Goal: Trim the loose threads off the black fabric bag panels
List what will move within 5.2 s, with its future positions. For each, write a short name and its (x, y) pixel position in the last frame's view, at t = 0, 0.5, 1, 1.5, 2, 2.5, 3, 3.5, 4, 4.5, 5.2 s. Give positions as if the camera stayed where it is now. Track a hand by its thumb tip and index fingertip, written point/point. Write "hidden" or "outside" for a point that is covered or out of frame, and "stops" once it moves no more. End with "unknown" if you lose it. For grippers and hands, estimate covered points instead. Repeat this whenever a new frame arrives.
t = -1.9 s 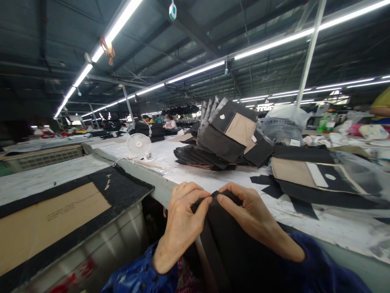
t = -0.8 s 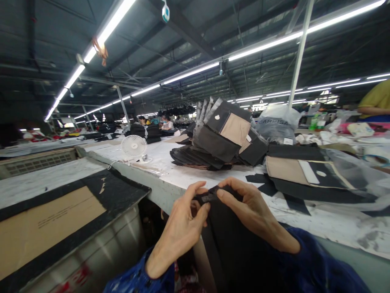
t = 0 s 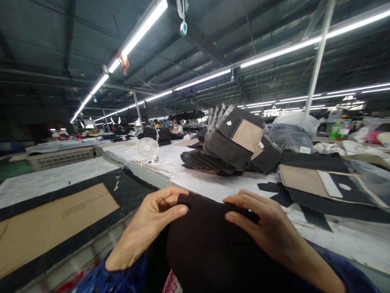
dark brown-black fabric bag panel: (216, 248) (208, 254) (208, 255) (207, 254) (209, 255) (208, 255) (208, 255) (208, 252) (208, 254) stops
left hand: (189, 205)/(189, 197) (198, 214)/(196, 214) (200, 216)/(199, 216) (197, 216)/(199, 216) (195, 221)/(200, 219) (193, 221)/(191, 211) (194, 217)/(200, 215) (185, 204)/(185, 207) (179, 206)/(180, 209) (167, 204)/(166, 213) (166, 210)/(165, 216)
right hand: (228, 210)/(225, 207) (210, 217)/(210, 210) (210, 214)/(210, 217) (207, 215)/(207, 212) (208, 210)/(203, 216) (211, 209)/(205, 220) (208, 209)/(202, 218) (214, 214)/(212, 211) (215, 218)/(209, 210) (242, 235)/(236, 221) (230, 226)/(226, 217)

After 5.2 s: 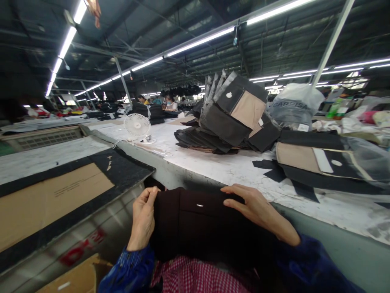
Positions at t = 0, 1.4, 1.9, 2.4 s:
dark brown-black fabric bag panel: (204, 226) (189, 187) (142, 181) (107, 176)
left hand: (159, 188)/(159, 194) (153, 214)/(161, 194) unknown
right hand: (225, 200)/(221, 193) (202, 160)/(203, 160) (204, 146)/(206, 133) (217, 137)/(226, 114)

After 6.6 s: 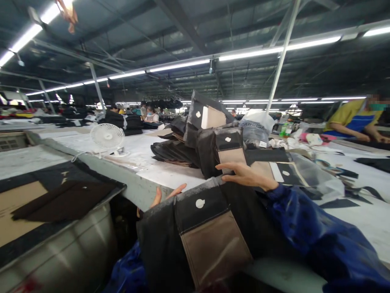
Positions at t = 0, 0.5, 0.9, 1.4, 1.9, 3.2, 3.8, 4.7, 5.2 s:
black bag panel with tan pocket: (210, 232) (210, 240) (221, 261) (220, 266) (212, 254) (219, 261) (219, 263) (215, 264) (222, 263)
right hand: (222, 178)/(217, 171) (218, 195)/(219, 200) (222, 220)/(227, 225) (226, 204)/(234, 218) (249, 185)/(232, 182) (220, 227)/(205, 196) (225, 233)/(206, 209) (210, 233)/(210, 222) (231, 199)/(233, 204)

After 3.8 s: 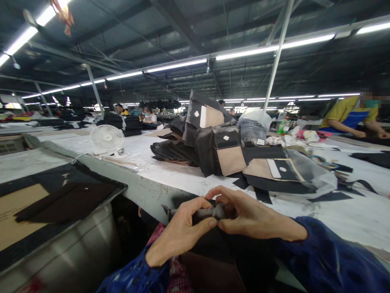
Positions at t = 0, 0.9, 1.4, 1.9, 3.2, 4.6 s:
black bag panel with tan pocket: (219, 252) (215, 253) (221, 252) (219, 254) (206, 260) (184, 241)
left hand: (217, 219)/(211, 220) (213, 213)/(209, 222) (175, 195)/(188, 202) (180, 229)/(181, 228) (192, 212)/(195, 222) (160, 207)/(160, 210)
right hand: (225, 225)/(206, 203) (210, 225)/(210, 215) (229, 193)/(231, 199) (242, 170)/(238, 167) (193, 224)/(193, 210) (267, 200)/(264, 202)

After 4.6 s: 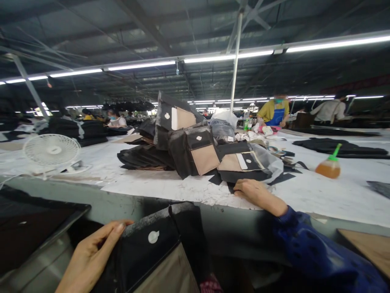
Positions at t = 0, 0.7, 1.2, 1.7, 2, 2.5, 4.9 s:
black bag panel with tan pocket: (160, 254) (136, 246) (179, 221) (175, 238) (170, 240) (170, 239) (151, 259)
left hand: (127, 224)/(130, 227) (106, 216)/(103, 209) (148, 200)/(147, 205) (134, 206)/(146, 215) (127, 211)/(148, 217) (127, 213)/(149, 216) (128, 239)/(122, 250)
right hand: (236, 191)/(235, 193) (228, 192)/(218, 192) (224, 191)/(225, 193) (172, 225)/(176, 226) (156, 227)/(147, 229) (155, 231)/(143, 229) (217, 185)/(219, 191)

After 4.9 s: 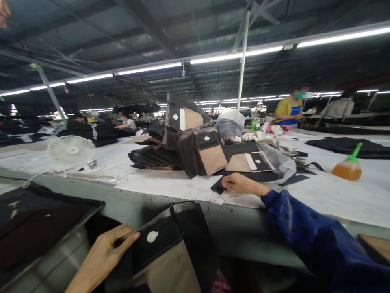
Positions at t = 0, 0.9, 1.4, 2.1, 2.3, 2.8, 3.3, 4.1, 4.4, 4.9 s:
black bag panel with tan pocket: (163, 252) (153, 270) (159, 257) (162, 257) (163, 260) (161, 262) (164, 261) (164, 262) (164, 264) (158, 265)
left hand: (142, 232)/(137, 242) (121, 245)/(120, 252) (139, 219)/(141, 197) (164, 213)/(169, 190) (167, 213)/(172, 207) (167, 214)/(170, 209) (167, 214)/(170, 208) (164, 214)/(166, 216) (165, 218)/(167, 220) (143, 201)/(159, 212)
right hand: (226, 184)/(228, 190) (191, 199)/(203, 208) (187, 199)/(198, 207) (179, 200)/(177, 213) (176, 213)/(178, 213) (175, 217)/(170, 212) (173, 217)/(167, 212) (178, 214)/(176, 198) (172, 210)/(175, 190) (164, 214)/(161, 212)

